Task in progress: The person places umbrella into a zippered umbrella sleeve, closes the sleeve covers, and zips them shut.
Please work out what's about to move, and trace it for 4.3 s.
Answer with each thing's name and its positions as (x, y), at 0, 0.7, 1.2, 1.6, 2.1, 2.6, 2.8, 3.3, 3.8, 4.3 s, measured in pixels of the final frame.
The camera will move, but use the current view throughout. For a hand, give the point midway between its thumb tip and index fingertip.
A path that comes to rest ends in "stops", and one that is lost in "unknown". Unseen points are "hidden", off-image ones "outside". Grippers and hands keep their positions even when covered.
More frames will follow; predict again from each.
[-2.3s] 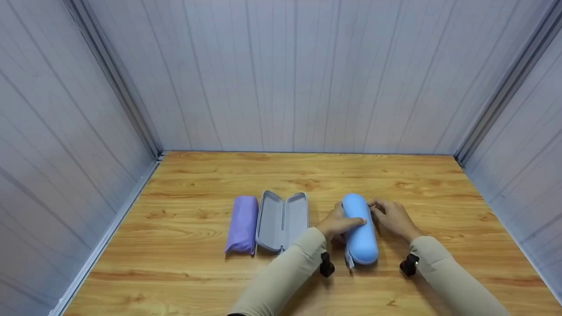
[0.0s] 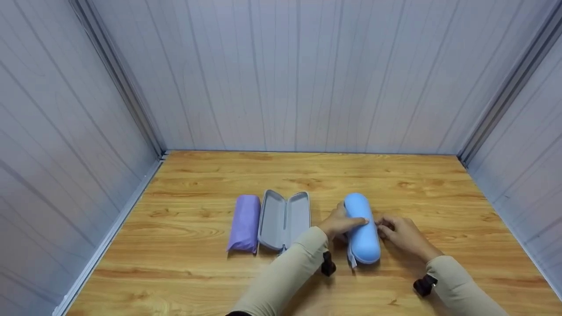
right hand: (374, 225) (375, 231) (376, 236) (377, 239) (379, 243) (383, 249) (383, 251) (384, 253) (385, 258) (381, 264)

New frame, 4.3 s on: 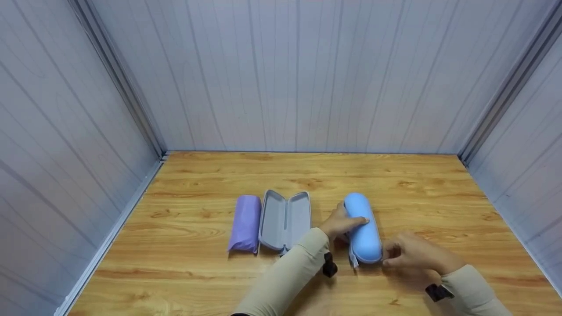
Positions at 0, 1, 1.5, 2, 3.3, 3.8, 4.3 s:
left hand: (354, 209) (355, 208) (354, 209) (354, 209) (357, 223) (368, 244) (374, 261)
right hand: (382, 263) (375, 265) (376, 231) (366, 211) (359, 209) stops

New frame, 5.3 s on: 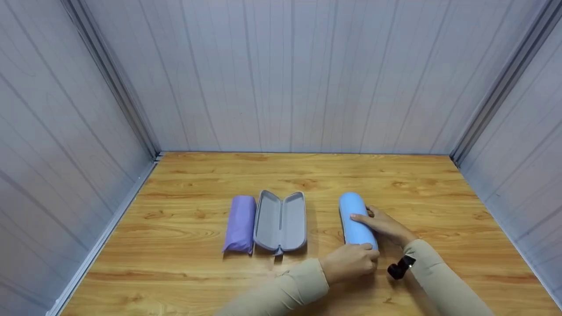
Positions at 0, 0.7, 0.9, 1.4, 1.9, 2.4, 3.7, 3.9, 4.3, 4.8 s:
left hand: (366, 264) (360, 266) (358, 265) (356, 265) (355, 262) (350, 257) (340, 243) stops

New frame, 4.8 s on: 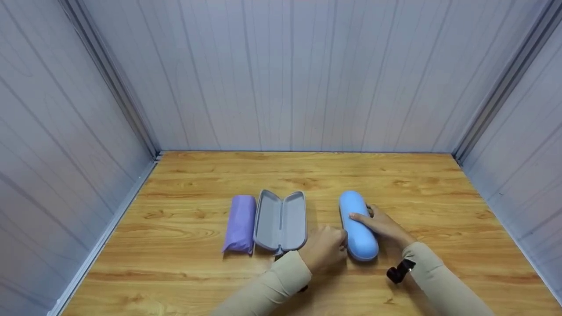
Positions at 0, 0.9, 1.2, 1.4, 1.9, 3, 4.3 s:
left hand: (340, 244) (333, 252) (321, 252) (312, 249) (289, 233) (256, 211) (254, 213)
right hand: (356, 207) (362, 210) (361, 212) (361, 214) (362, 215) (342, 204) (306, 188)

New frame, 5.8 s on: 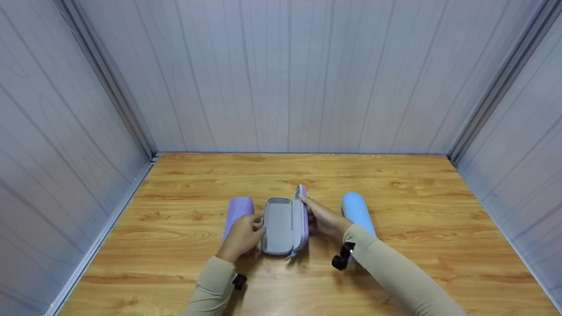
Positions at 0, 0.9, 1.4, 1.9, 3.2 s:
folded purple umbrella: (238, 226) (238, 226) (240, 226) (241, 225) (270, 218)
left hand: (261, 219) (232, 218) (235, 219) (234, 214) (261, 211)

